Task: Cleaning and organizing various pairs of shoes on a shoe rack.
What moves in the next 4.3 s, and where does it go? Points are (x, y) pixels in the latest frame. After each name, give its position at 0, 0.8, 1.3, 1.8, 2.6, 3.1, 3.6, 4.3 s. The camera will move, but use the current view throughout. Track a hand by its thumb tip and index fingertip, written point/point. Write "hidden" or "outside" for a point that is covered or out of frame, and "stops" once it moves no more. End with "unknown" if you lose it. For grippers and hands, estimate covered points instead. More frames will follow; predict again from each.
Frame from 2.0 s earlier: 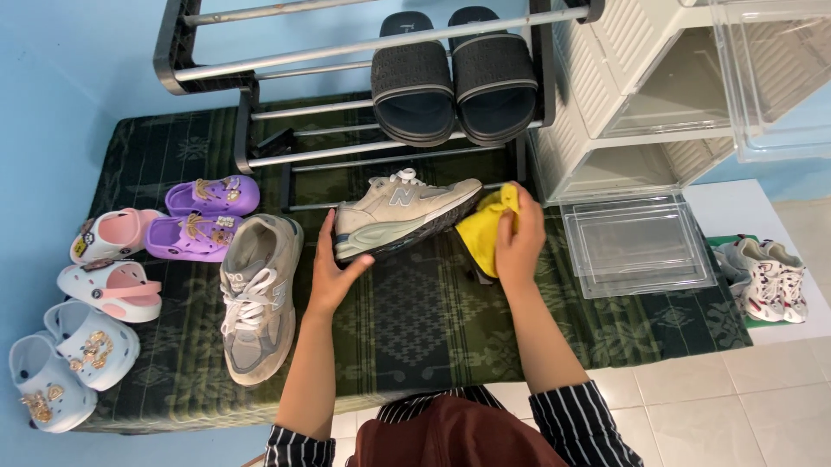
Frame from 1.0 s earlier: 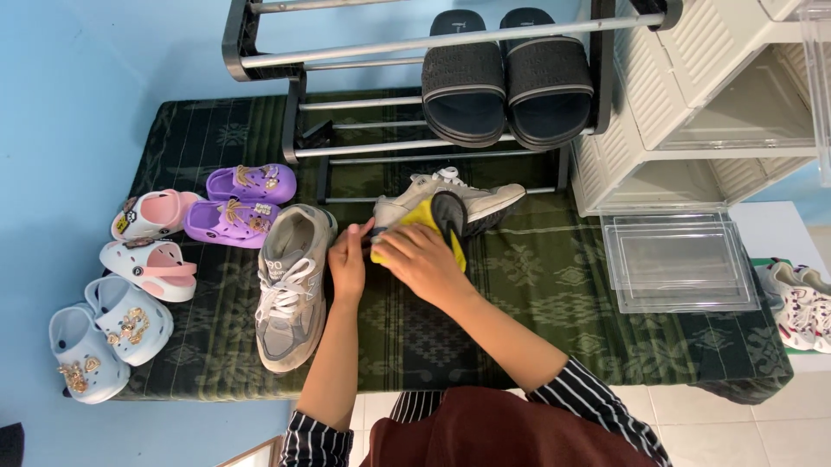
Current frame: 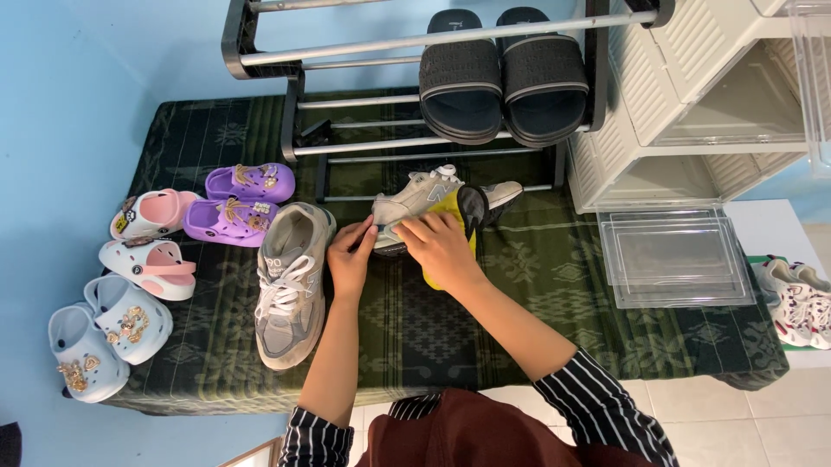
grey New Balance sneaker: (438, 200) (441, 205) (441, 205) (440, 205) (443, 205) (440, 206) (438, 211) (452, 214)
yellow cleaning cloth: (454, 223) (468, 228) (481, 230) (438, 222) (440, 227) (442, 251) (516, 238) (532, 239)
left hand: (374, 230)/(370, 217) (377, 230)/(372, 217) (377, 229)/(372, 217) (375, 230)/(372, 217) (376, 229)/(372, 216) (374, 228)/(371, 215) (409, 261)/(390, 212) (418, 253)/(376, 204)
right hand: (414, 243)/(404, 228) (429, 243)/(422, 224) (461, 249)/(448, 227) (420, 258)/(404, 229) (423, 258)/(415, 238) (433, 261)/(419, 241) (523, 226)/(524, 203) (539, 211)/(544, 192)

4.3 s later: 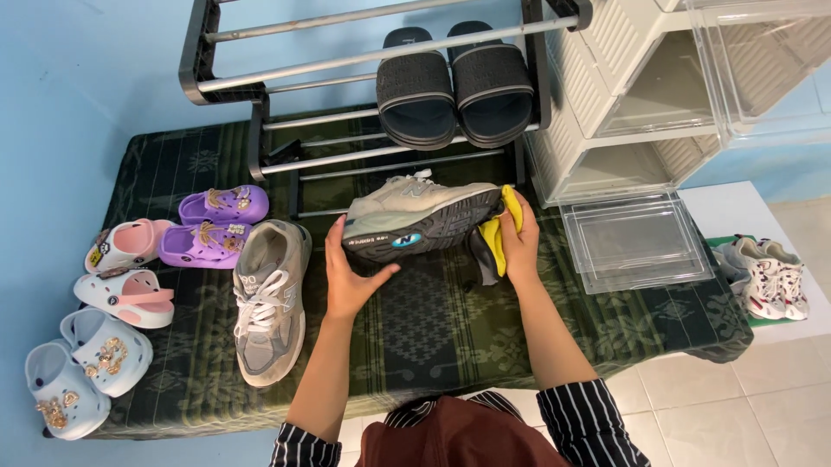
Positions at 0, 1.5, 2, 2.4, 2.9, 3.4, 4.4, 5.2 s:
grey New Balance sneaker: (419, 221) (408, 215) (414, 220) (417, 223) (411, 230) (392, 254) (336, 198) (334, 109)
yellow cleaning cloth: (495, 236) (444, 243) (487, 239) (503, 243) (524, 251) stops
left hand: (390, 261)/(343, 217) (383, 259)/(336, 229) (388, 262)/(351, 237) (390, 267)/(367, 245) (376, 255)/(334, 233) (393, 293)/(373, 255) (326, 251)/(310, 200) (314, 142)/(316, 111)
right hand: (504, 210)/(507, 192) (447, 262)/(437, 250) (496, 237)/(489, 215) (515, 226)/(512, 199) (470, 275)/(481, 232) (438, 309)/(422, 301) (461, 241)/(465, 227) (462, 239)/(465, 230)

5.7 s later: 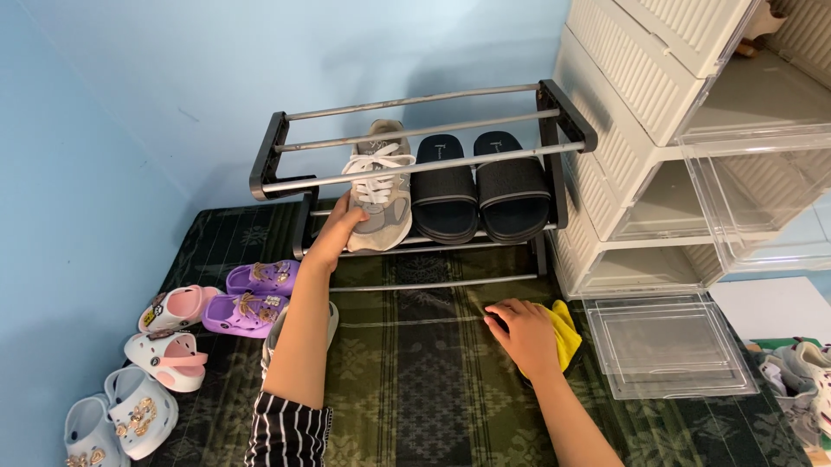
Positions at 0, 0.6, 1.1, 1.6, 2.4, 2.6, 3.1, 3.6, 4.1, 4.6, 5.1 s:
grey New Balance sneaker: (273, 346) (273, 346) (273, 346) (273, 346) (273, 346) (269, 391) (295, 389) (419, 349) (442, 328) (439, 304) (435, 308)
yellow cleaning cloth: (562, 335) (562, 335) (562, 335) (562, 335) (562, 335) (562, 335) (562, 335) (562, 335) (562, 335) (532, 346) (485, 342)
left hand: (364, 213)/(359, 188) (365, 216)/(357, 197) (365, 214)/(355, 194) (364, 210)/(358, 193) (280, 338)/(268, 319) (314, 368)/(258, 349) (329, 391)/(284, 339) (414, 361)/(420, 290) (408, 316)/(387, 307) (402, 303)/(377, 293) (403, 303)/(368, 289)
right hand: (487, 319)/(491, 309) (522, 277)/(540, 257) (533, 259)/(547, 227) (529, 261)/(543, 230) (373, 340)/(372, 319) (348, 351)/(347, 330) (372, 342)/(375, 308) (464, 333)/(475, 291) (491, 312)/(505, 289) (520, 320)/(527, 297) (467, 300)/(470, 283)

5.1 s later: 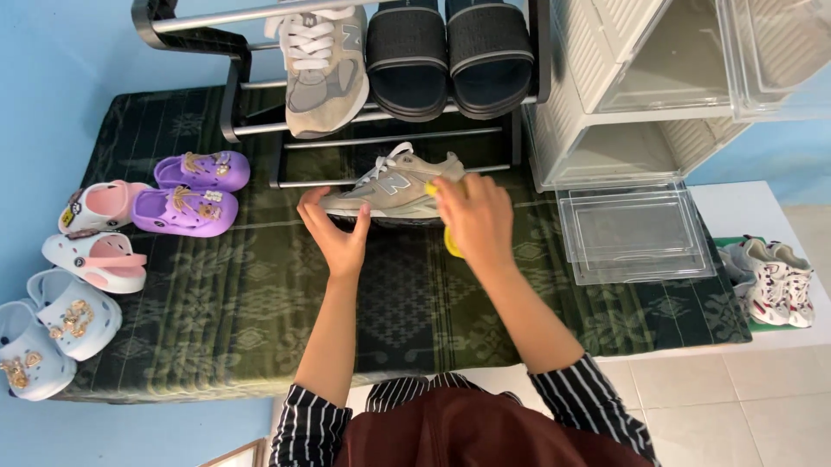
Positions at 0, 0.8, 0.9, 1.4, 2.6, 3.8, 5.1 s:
grey New Balance sneaker: (396, 191) (412, 179) stops
yellow cleaning cloth: (451, 226) (448, 200) (447, 198) (455, 195) (487, 222) (466, 228) (458, 226)
right hand: (437, 198)/(440, 179) (420, 218)/(425, 207) (434, 215)/(440, 206) (438, 207)/(442, 203) (473, 199)/(470, 182) (445, 229)/(435, 212) (437, 220)/(424, 206)

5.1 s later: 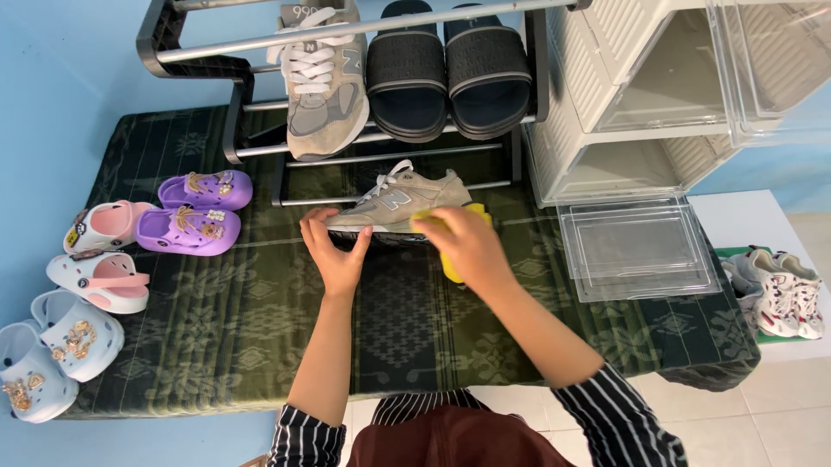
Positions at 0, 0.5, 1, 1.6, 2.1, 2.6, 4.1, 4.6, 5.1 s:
yellow cleaning cloth: (454, 246) (484, 255) (454, 246) (456, 255) (443, 256) (418, 260) (397, 269) (406, 267) (428, 265)
left hand: (371, 226)/(335, 212) (371, 226)/(334, 212) (371, 226)/(334, 213) (371, 226)/(335, 212) (335, 222)/(335, 214) (323, 225)/(327, 216) (341, 239)/(342, 226) (339, 240)/(340, 226) (368, 252)/(370, 226)
right hand: (435, 235)/(421, 222) (467, 224)/(464, 214) (418, 236)/(411, 221) (436, 227)/(435, 214) (421, 223)/(422, 210) (393, 232)/(390, 216) (390, 238)/(384, 219) (407, 230)/(403, 216) (439, 234)/(434, 214)

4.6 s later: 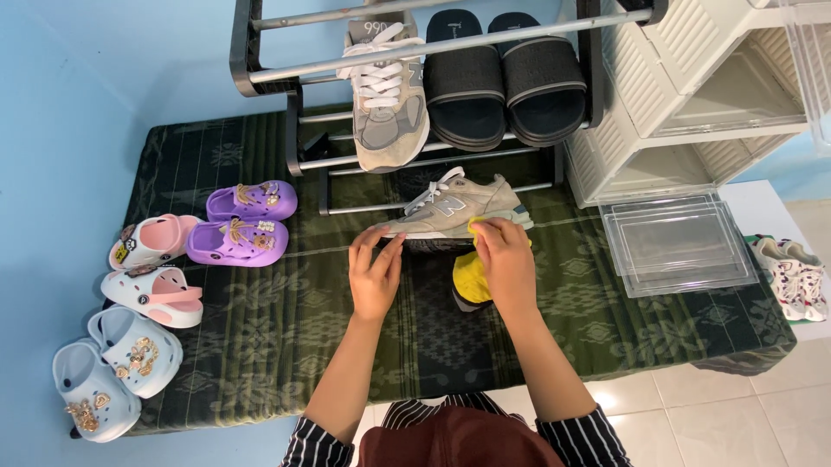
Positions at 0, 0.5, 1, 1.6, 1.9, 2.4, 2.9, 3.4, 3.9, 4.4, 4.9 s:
grey New Balance sneaker: (456, 211) (452, 212) (455, 211) (455, 211) (452, 210) (455, 211) (452, 210) (449, 212) (442, 212) stops
yellow cleaning cloth: (474, 272) (492, 270) (492, 266) (489, 270) (519, 262) (523, 257) (522, 260) (534, 261) (535, 257) (546, 251) (544, 251)
left hand: (399, 247)/(404, 234) (426, 258)/(432, 233) (425, 257)/(432, 234) (424, 256)/(432, 235) (424, 257)/(432, 235) (424, 256)/(432, 234) (441, 253)/(447, 234) (497, 243)/(507, 213) (496, 236)/(511, 204) (493, 237)/(519, 199) (491, 236)/(521, 208)
right hand: (473, 237)/(470, 224) (501, 239)/(498, 221) (496, 237)/(493, 218) (490, 242)/(487, 223) (519, 225)/(515, 206) (535, 217)/(530, 207) (537, 217)/(531, 212) (540, 216)/(533, 212) (543, 212)/(537, 206) (558, 214)/(553, 207) (554, 216)/(550, 209)

